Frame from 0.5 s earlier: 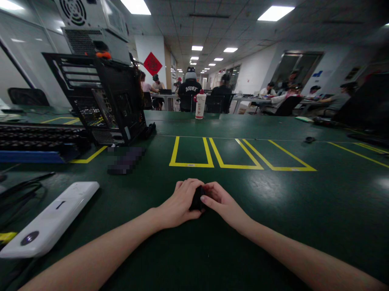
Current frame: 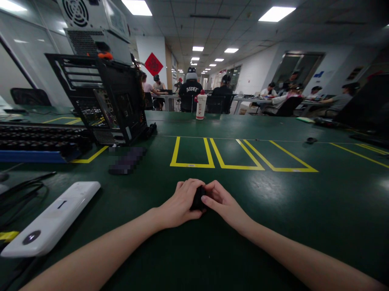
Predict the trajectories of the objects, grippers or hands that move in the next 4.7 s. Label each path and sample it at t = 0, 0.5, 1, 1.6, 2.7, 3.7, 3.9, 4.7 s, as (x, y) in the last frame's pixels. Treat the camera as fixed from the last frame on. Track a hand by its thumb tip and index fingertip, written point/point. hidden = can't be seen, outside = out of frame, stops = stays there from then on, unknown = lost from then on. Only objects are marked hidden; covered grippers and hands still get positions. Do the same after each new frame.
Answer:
right hand: (204, 198)/(203, 194) (204, 198)/(206, 194) (205, 205)/(207, 194) (205, 202)/(207, 194) (205, 198)/(206, 193) (205, 200)/(207, 194) (204, 198)/(203, 189) (205, 207)/(205, 192)

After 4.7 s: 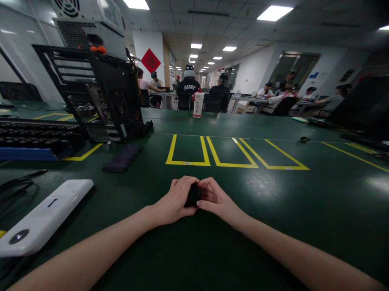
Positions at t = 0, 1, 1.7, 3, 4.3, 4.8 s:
right hand: (198, 204)/(199, 189) (198, 196)/(198, 186) (199, 200)/(199, 189) (199, 197)/(200, 190) (199, 200)/(198, 186) (202, 198)/(201, 185)

